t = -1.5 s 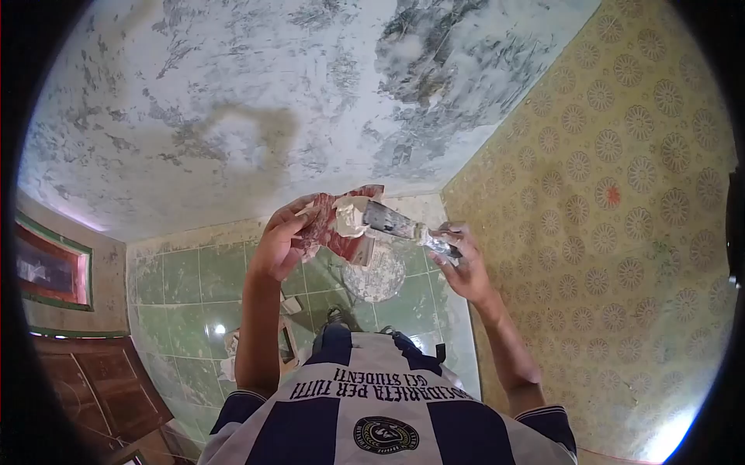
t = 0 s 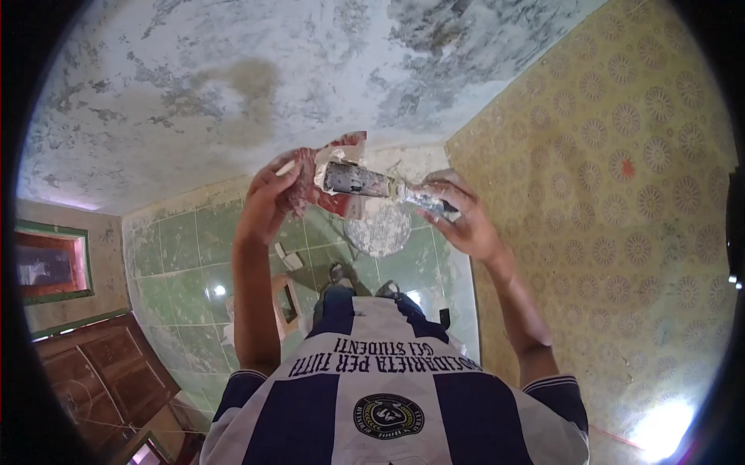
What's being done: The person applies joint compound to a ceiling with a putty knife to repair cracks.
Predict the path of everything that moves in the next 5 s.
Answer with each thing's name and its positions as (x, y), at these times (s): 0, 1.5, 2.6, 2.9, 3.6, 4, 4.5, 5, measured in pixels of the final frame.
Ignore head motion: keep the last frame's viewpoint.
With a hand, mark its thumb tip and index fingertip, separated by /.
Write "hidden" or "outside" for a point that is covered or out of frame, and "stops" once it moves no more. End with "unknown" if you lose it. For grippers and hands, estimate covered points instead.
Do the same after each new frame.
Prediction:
red wide scraper: (329, 178) (306, 232) (257, 144) (285, 91) outside outside hidden hidden
metal putty knife: (392, 189) (378, 226) (315, 124) (371, 95) outside outside hidden hidden
left hand: (294, 166)/(304, 154) (292, 236)/(283, 229) (229, 128)/(248, 117) (251, 79)/(271, 73) outside unknown
right hand: (425, 214)/(419, 189) (385, 228)/(388, 231) (345, 144)/(346, 118) (394, 121)/(397, 97) (554, 9)/(540, 11) outside unknown

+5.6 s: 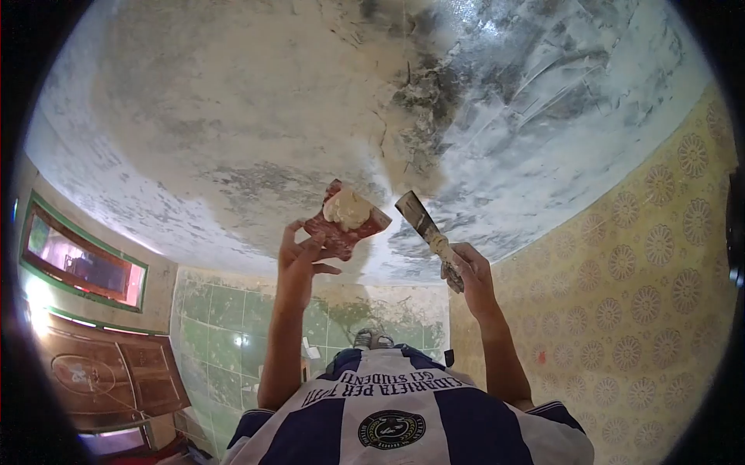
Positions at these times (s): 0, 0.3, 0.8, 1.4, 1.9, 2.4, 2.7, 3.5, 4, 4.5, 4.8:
red wide scraper: (343, 221) (339, 243) (344, 255) (345, 247) (316, 224) (314, 219) (304, 234) (304, 239) (316, 247) (318, 252) (318, 255)
metal putty knife: (433, 237) (400, 259) (394, 269) (410, 244) (400, 203) (411, 215) (430, 208) (454, 139) (429, 160) (443, 173) (432, 137)
left hand: (320, 236)/(314, 220) (329, 263)/(325, 247) (333, 276)/(324, 257) (329, 270)/(327, 255) (301, 248)/(301, 231) (298, 243)/(297, 223) (291, 253)/(289, 238) (290, 259)/(290, 245) (301, 265)/(301, 251) (303, 271)/(303, 258) (304, 274)/(303, 260)
right hand: (455, 257)/(446, 255) (426, 273)/(419, 272) (417, 276)/(405, 277) (427, 266)/(423, 251) (423, 222)/(416, 205) (422, 236)/(428, 214) (438, 226)/(444, 210) (472, 150)/(483, 129) (435, 173)/(447, 156) (456, 179)/(463, 158) (445, 143)/(454, 123)

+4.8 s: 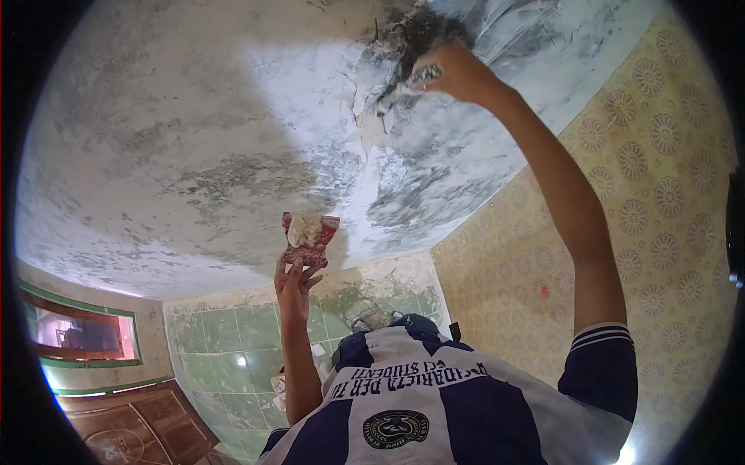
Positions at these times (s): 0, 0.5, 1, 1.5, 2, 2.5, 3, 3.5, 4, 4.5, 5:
red wide scraper: (309, 238) (308, 239) (308, 236) (312, 239) (312, 241) (316, 241) (302, 266) (311, 269) (283, 250) (299, 247) (306, 230)
metal putty knife: (405, 90) (375, 113) (405, 123) (422, 66) (414, 65) (387, 191) (371, 245) (357, 261) (372, 250) (349, 248) (363, 224)
left hand: (300, 261)/(294, 248) (298, 262)/(293, 249) (297, 258)/(294, 246) (302, 262)/(299, 250) (302, 264)/(298, 252) (293, 256)/(297, 244) (264, 269)/(279, 258) (276, 251)/(288, 246) (263, 268)/(264, 261) (284, 263)/(281, 254) (290, 244)/(291, 239)
right hand: (420, 92)/(424, 73) (387, 122)/(387, 99) (417, 132)/(418, 112) (438, 77)/(438, 57) (431, 69)/(431, 42) (411, 207)/(409, 175) (396, 256)/(385, 234) (379, 259)/(377, 271) (400, 249)/(393, 262) (371, 246)/(371, 266) (374, 248)/(381, 230)

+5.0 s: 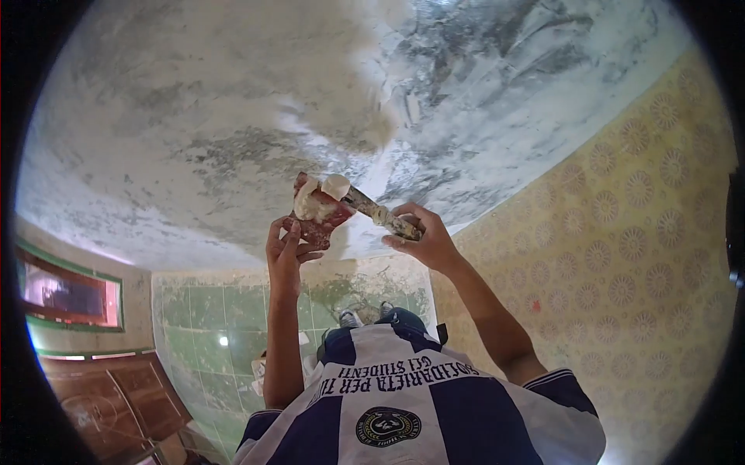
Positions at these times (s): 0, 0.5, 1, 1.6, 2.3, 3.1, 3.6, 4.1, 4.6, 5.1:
red wide scraper: (317, 212) (313, 201) (303, 205) (305, 211) (301, 219) (304, 222) (308, 225) (312, 227) (274, 233) (297, 226)
metal putty knife: (377, 213) (423, 124) (425, 15) (397, 35) (416, 38) (499, 18) (473, 22) (353, 206) (377, 210) (375, 233)
left hand: (298, 224)/(299, 220) (292, 213)/(293, 212) (283, 219)/(286, 217) (281, 225)/(284, 223) (279, 233)/(282, 229) (281, 236)/(284, 234) (286, 237)/(290, 232) (271, 217)/(284, 214) (242, 236)/(252, 231) (273, 242)/(273, 232)
right hand: (386, 238)/(393, 222) (439, 146)/(444, 128) (443, 16)/outside (417, 30)/(431, 21) (437, 40)/(450, 29) (522, 26)/(523, 24) (501, 32)/(504, 31) (381, 198)/(371, 208) (400, 219)/(393, 219) (395, 254)/(399, 235)

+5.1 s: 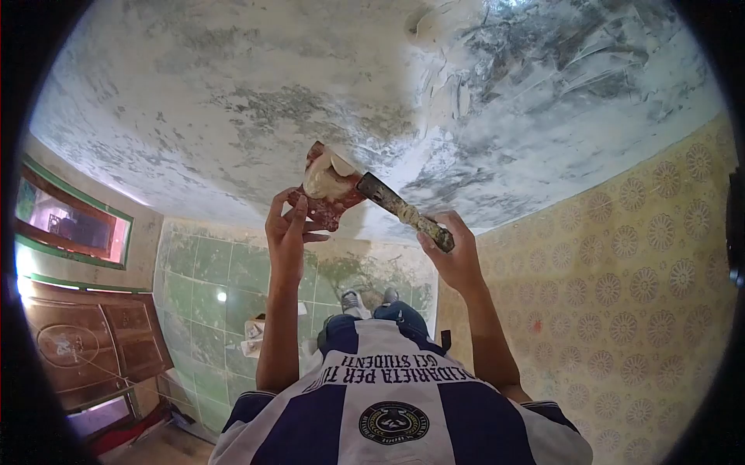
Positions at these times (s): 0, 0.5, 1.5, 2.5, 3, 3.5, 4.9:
red wide scraper: (329, 188) (333, 198) (345, 181) (323, 186) (321, 188) (322, 190) (315, 207)
metal putty knife: (406, 212) (391, 208) (456, 147) (452, 78) (480, 63) (478, 61) (398, 178)
left hand: (303, 198)/(304, 190) (306, 213)/(304, 198) (316, 189)/(320, 185) (296, 195)/(299, 190) (292, 200)/(296, 194) (295, 199)/(299, 196) (282, 210)/(291, 204)
right hand: (422, 235)/(430, 218) (404, 232)/(407, 216) (468, 167)/(475, 155) (464, 76)/(480, 76) (498, 59)/(507, 60) (495, 60)/(503, 64) (417, 200)/(424, 179)

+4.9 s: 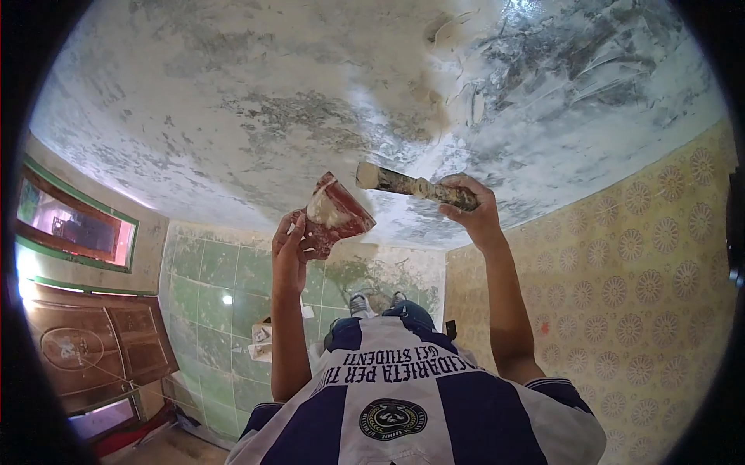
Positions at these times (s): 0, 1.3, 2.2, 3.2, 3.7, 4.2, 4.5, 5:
red wide scraper: (334, 215) (333, 227) (329, 224) (334, 226) (297, 224) (299, 226) (308, 227) (325, 236)
metal putty knife: (418, 187) (407, 217) (394, 215) (382, 217) (395, 221) (374, 216) (385, 223) (381, 230)
left hand: (301, 218)/(309, 211) (297, 227)/(310, 221) (293, 221)/(308, 214) (297, 215)/(312, 208) (268, 221)/(280, 222) (277, 243)/(281, 239) (289, 247)/(290, 240) (309, 254)/(309, 248)
right hand: (436, 209)/(442, 188) (427, 231)/(427, 214) (420, 222)/(416, 210) (413, 207)/(400, 208) (418, 213)/(414, 221) (410, 218)/(395, 224) (419, 226)/(403, 227) (414, 235)/(400, 235)

